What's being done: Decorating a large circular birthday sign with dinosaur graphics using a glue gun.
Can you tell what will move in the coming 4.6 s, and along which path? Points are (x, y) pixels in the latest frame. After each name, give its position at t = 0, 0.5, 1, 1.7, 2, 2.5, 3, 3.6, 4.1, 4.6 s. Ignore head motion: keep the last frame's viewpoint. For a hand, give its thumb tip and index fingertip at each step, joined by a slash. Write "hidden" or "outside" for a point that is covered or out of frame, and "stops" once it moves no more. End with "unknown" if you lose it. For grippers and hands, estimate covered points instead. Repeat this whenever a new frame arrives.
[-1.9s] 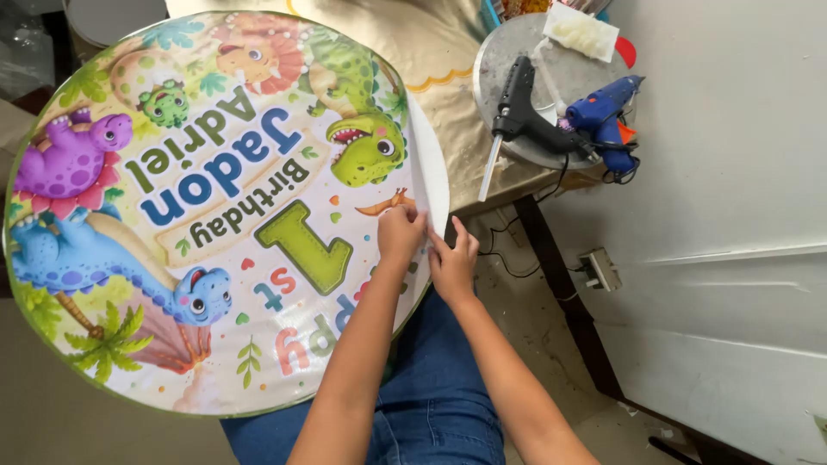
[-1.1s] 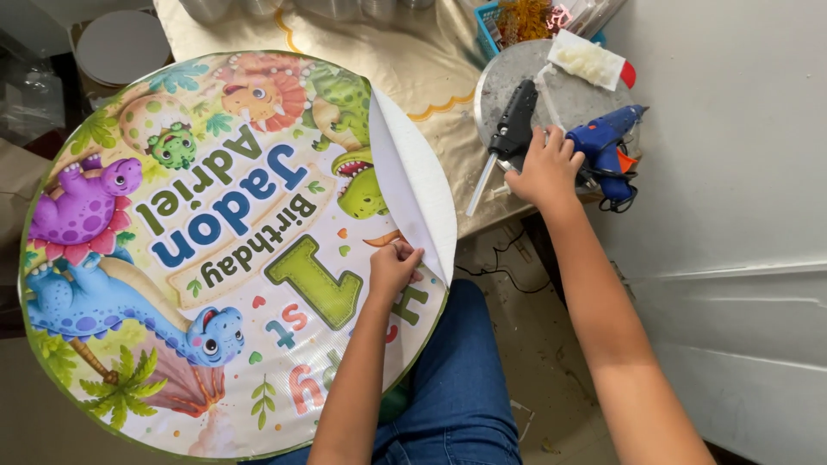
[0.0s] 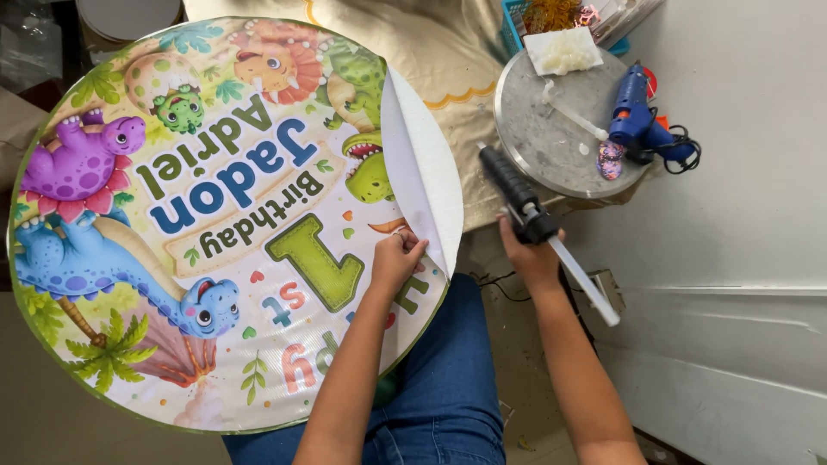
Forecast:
black glue gun: (522, 201) (489, 177) (483, 168) (482, 170) (482, 171) (484, 186) (488, 197) (491, 218) (495, 234) (497, 248)
right hand: (505, 221)/(510, 208) (475, 206)/(474, 196) (472, 195)/(471, 192) (471, 195)/(473, 196) (472, 196)/(472, 196) (475, 211)/(476, 210) (478, 221)/(482, 219) (482, 243)/(486, 241) (486, 260)/(488, 258) (489, 277)/(489, 274)

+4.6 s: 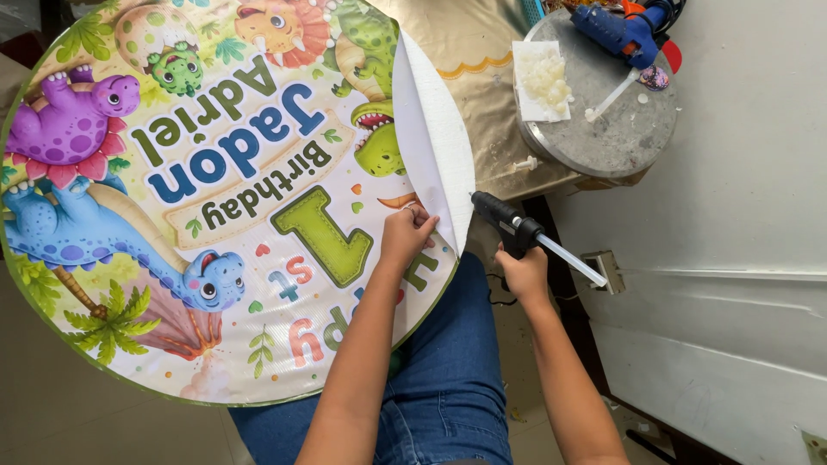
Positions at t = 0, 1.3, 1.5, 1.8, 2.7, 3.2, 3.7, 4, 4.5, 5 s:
black glue gun: (510, 225) (504, 268) (508, 256) (511, 243) (507, 159) (502, 161) (505, 175) (507, 191) (509, 213) (510, 233)
right hand: (500, 254)/(501, 251) (498, 297)/(499, 293) (499, 285)/(501, 280) (502, 270)/(504, 266) (496, 191)/(494, 187) (491, 191)/(492, 189) (494, 206)/(495, 202) (495, 220)/(496, 219) (498, 241)/(499, 239) (500, 261)/(500, 258)

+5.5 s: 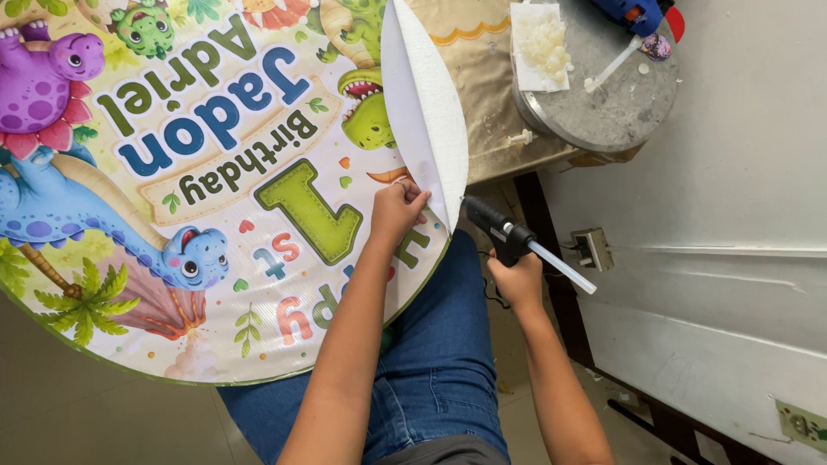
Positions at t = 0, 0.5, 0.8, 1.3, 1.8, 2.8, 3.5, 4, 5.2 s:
round dinosaur birthday sign: (216, 155) (216, 156) (218, 157) (226, 157) (232, 151) (229, 160) (224, 151) (218, 152) (211, 148)
black glue gun: (503, 231) (499, 256) (503, 262) (577, 228) (624, 134) (619, 100) (604, 100) stops
small white tissue wad: (522, 137) (522, 137) (522, 137) (522, 137) (522, 137) (522, 137) (505, 149) (494, 157) (465, 175)
left hand: (429, 195)/(423, 200) (429, 194)/(422, 200) (430, 196)/(423, 201) (429, 204)/(436, 194) (430, 212)/(441, 203) (421, 196)/(419, 189) (416, 190)/(393, 157) (415, 190)/(386, 155) (415, 188)/(394, 157)
right hand: (493, 258)/(495, 252) (491, 283)/(492, 279) (495, 290)/(494, 282) (541, 246)/(557, 226) (585, 161)/(634, 147) (616, 131)/(662, 106) (518, 135)/(524, 125) (491, 155)/(499, 150) (471, 164)/(472, 166)

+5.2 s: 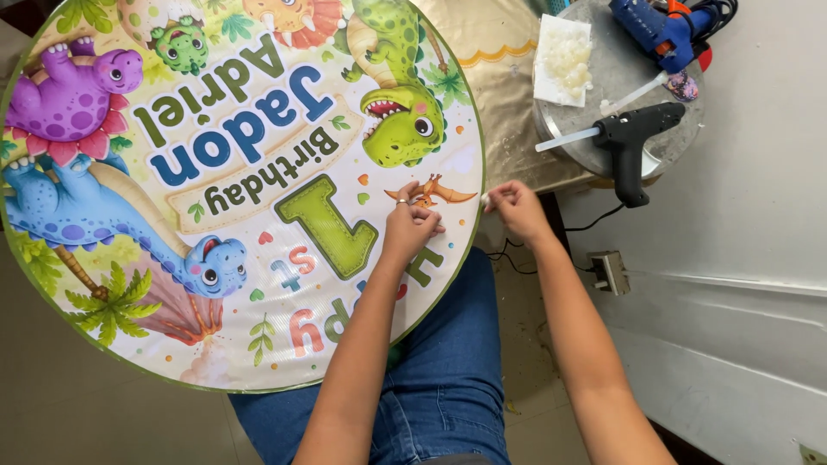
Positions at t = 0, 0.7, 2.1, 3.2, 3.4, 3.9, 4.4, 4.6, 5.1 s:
round dinosaur birthday sign: (240, 172) (241, 170) (238, 168) (234, 166) (231, 166) (224, 176) (235, 169) (236, 169) (271, 181)
small white tissue wad: (486, 200) (486, 170) (485, 99) (479, 160) (476, 175) (473, 229) (465, 283) (476, 285) (484, 260)
left hand: (436, 215)/(416, 183) (435, 212)/(419, 184) (430, 205)/(418, 180) (434, 207)/(420, 182) (433, 209)/(420, 185) (431, 213)/(416, 186) (445, 208)/(429, 186) (447, 215)/(436, 195) (200, 404)/(166, 414)
right hand: (492, 191)/(493, 192) (485, 159)/(491, 162) (479, 89)/(486, 96) (481, 148)/(484, 157) (479, 166)/(482, 172) (474, 217)/(478, 222) (466, 272)/(468, 276) (481, 282)/(485, 276) (491, 245)/(480, 248)

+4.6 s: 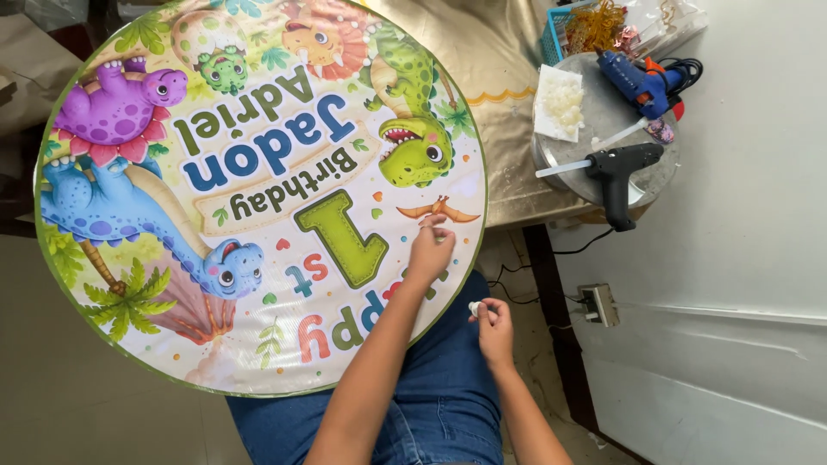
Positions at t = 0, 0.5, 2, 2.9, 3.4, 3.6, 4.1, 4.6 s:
round dinosaur birthday sign: (260, 189) (287, 204) (298, 212) (303, 206) (302, 212) (300, 214) (290, 217) (310, 233)
small white tissue wad: (474, 309) (482, 286) hidden hidden (510, 229) hidden hidden hidden
left hand: (450, 239)/(439, 221) (200, 416)/(166, 425) (230, 362)/(213, 365) (266, 314)/(223, 293) (296, 404)/(274, 376) (273, 413)/(234, 417) (244, 395)/(234, 383) (207, 406)/(205, 394)
right hand: (480, 306)/(483, 301) (488, 271)/(478, 275) (473, 252)/(474, 255) (480, 226)/(491, 229) (491, 229)/(514, 222) (488, 213)/(511, 204) (480, 232)/(505, 223) (495, 286)/(503, 280)

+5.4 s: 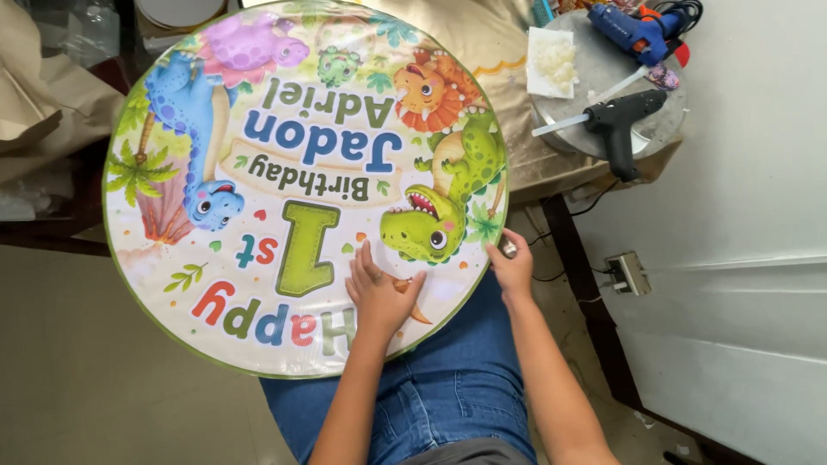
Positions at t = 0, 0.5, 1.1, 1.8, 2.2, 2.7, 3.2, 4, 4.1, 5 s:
round dinosaur birthday sign: (306, 189) (301, 174) (289, 177) (294, 177) (296, 168) (295, 175) (291, 175) (285, 177) stops
black glue gun: (619, 115) (619, 115) (619, 115) (619, 115) (615, 126) (652, 148) (538, 224) (524, 200) (524, 199) (525, 193)
small white tissue wad: (508, 248) (483, 254) (508, 237) hidden hidden hidden (518, 243) hidden hidden hidden
left hand: (416, 276)/(357, 244) (422, 248)/(412, 235) (465, 241)/(457, 241) (462, 241)/(455, 241) (462, 241)/(457, 239) (462, 244)/(456, 242) (457, 248)/(455, 244) stops
right hand: (487, 245)/(500, 233) (465, 251)/(476, 226) (496, 233)/(499, 220) (546, 180)/(553, 201) (598, 168)/(636, 140) (635, 174)/(654, 161) (520, 251)/(521, 234) (508, 222)/(508, 215) stops

